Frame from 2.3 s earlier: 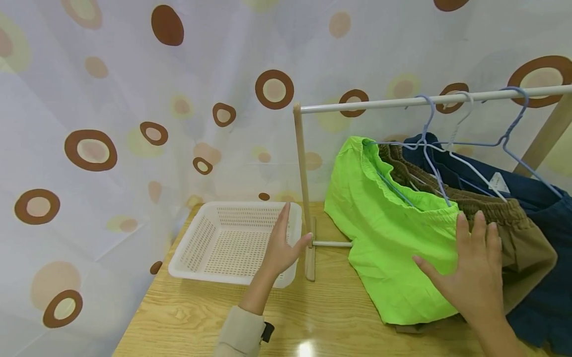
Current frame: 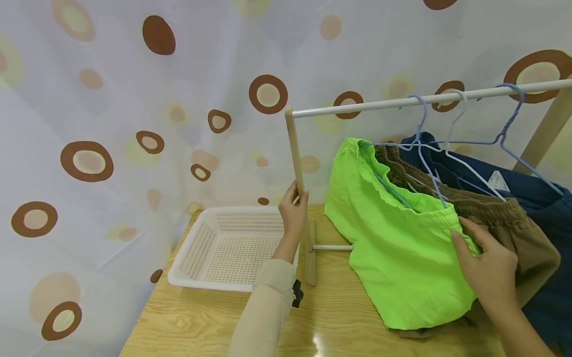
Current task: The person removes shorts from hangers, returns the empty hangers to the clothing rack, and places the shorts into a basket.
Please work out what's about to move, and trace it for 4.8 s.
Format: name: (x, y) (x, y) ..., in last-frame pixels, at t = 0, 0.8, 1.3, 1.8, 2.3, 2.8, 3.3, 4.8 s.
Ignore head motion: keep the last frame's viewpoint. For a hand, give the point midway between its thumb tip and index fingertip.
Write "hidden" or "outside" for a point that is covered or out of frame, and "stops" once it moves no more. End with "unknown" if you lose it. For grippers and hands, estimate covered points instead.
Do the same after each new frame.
neon green shorts: (399, 237) (397, 237) (398, 236) (402, 231) (412, 247) (425, 269) (424, 280) (408, 303)
lavender wire hanger: (420, 169) (420, 169) (422, 167) (425, 162) (433, 172) (430, 195) (421, 213) (363, 254)
left hand: (309, 184) (309, 185) (309, 184) (309, 185) (308, 185) (308, 185) (301, 191) (314, 256)
right hand: (456, 221) (456, 231) (461, 228) (472, 224) (498, 235) (511, 259) (503, 269) (460, 283)

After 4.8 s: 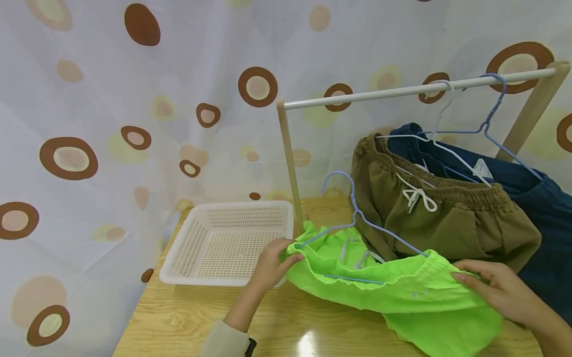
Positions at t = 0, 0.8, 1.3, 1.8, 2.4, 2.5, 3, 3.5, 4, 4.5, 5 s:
neon green shorts: (400, 290) (392, 299) (388, 302) (380, 300) (381, 293) (381, 293) (381, 294) (382, 295) (373, 292) (360, 298) (361, 301)
lavender wire hanger: (357, 244) (347, 261) (340, 270) (334, 267) (327, 263) (325, 263) (325, 260) (327, 253) (324, 247) (331, 246) (334, 246)
left hand: (308, 248) (306, 267) (311, 275) (304, 269) (294, 270) (292, 272) (286, 273) (286, 272) (289, 271) (297, 267) (300, 265)

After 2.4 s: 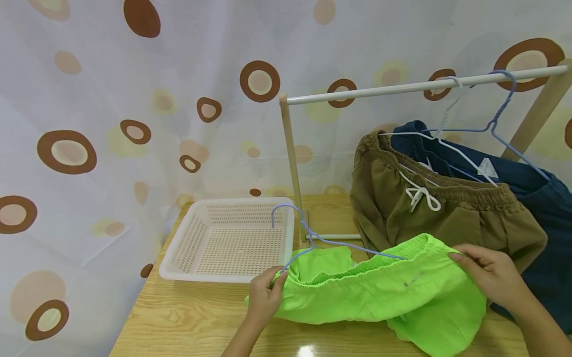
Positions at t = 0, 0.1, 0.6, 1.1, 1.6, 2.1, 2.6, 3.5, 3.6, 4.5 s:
neon green shorts: (382, 293) (383, 292) (383, 293) (384, 295) (375, 292) (361, 297) (361, 299) (366, 302) stops
lavender wire hanger: (329, 262) (326, 262) (326, 258) (329, 251) (326, 245) (333, 244) (336, 244) (351, 261) (353, 261) (374, 266)
left hand: (295, 268) (293, 270) (287, 271) (287, 270) (290, 269) (298, 265) (301, 263) (313, 268) (314, 269) (320, 259)
right hand: (448, 252) (450, 252) (458, 250) (465, 252) (428, 242) (393, 250) (379, 263) (464, 245) (462, 249) (482, 265)

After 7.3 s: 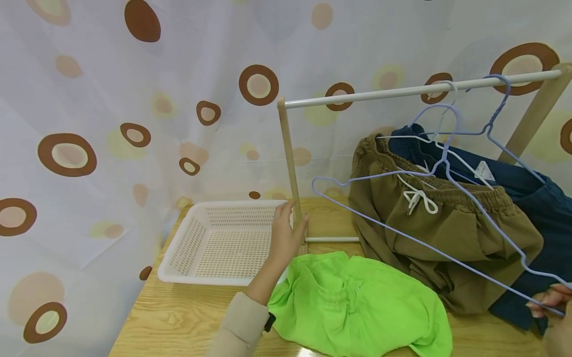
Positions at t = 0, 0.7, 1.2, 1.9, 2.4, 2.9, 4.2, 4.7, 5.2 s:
neon green shorts: (359, 305) (359, 305) (359, 305) (359, 305) (359, 305) (359, 305) (346, 302) stops
lavender wire hanger: (434, 203) (419, 182) (401, 164) (370, 167) (363, 173) (359, 165) stops
left hand: (309, 207) (298, 172) (301, 173) (301, 174) (301, 174) (301, 174) (301, 175) (299, 181) (276, 198)
right hand: (548, 292) (554, 269) (507, 241) (450, 227) (429, 235) (380, 262) (336, 295) (337, 286) (337, 289)

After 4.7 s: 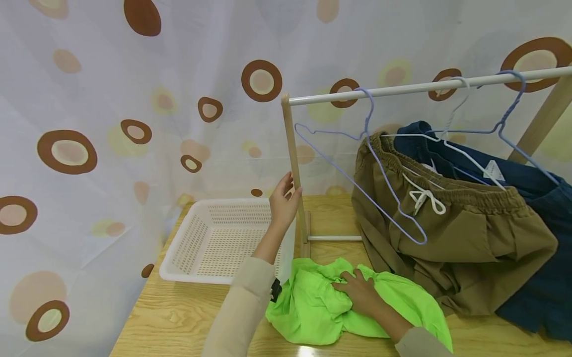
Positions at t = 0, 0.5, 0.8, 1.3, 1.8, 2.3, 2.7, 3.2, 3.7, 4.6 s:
neon green shorts: (349, 303) (348, 304) (350, 304) (350, 303) (350, 302) (350, 303) (350, 303) (348, 302) (319, 270) (254, 222)
left hand: (302, 179) (279, 197) (258, 208) (222, 228) (194, 246) (178, 256) (174, 262) stops
right hand: (340, 287) (340, 289) (343, 288) (344, 287) (345, 287) (344, 288) (347, 282) (345, 272) (320, 236) (278, 195)

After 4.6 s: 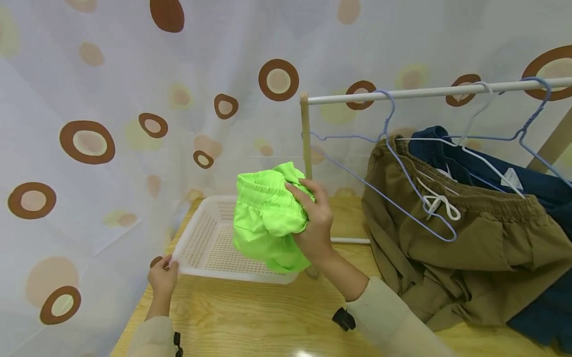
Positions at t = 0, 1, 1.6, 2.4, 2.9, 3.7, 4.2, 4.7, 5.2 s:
neon green shorts: (271, 218) (268, 245) (257, 245) (263, 245) stops
left hand: (182, 256) (184, 256) (185, 255) (184, 257) (192, 248) (249, 221) (272, 211) (302, 192) (310, 181)
right hand: (293, 192) (280, 238) (279, 255) (315, 253) (337, 255) (378, 240) (404, 230) (439, 215) (486, 199)

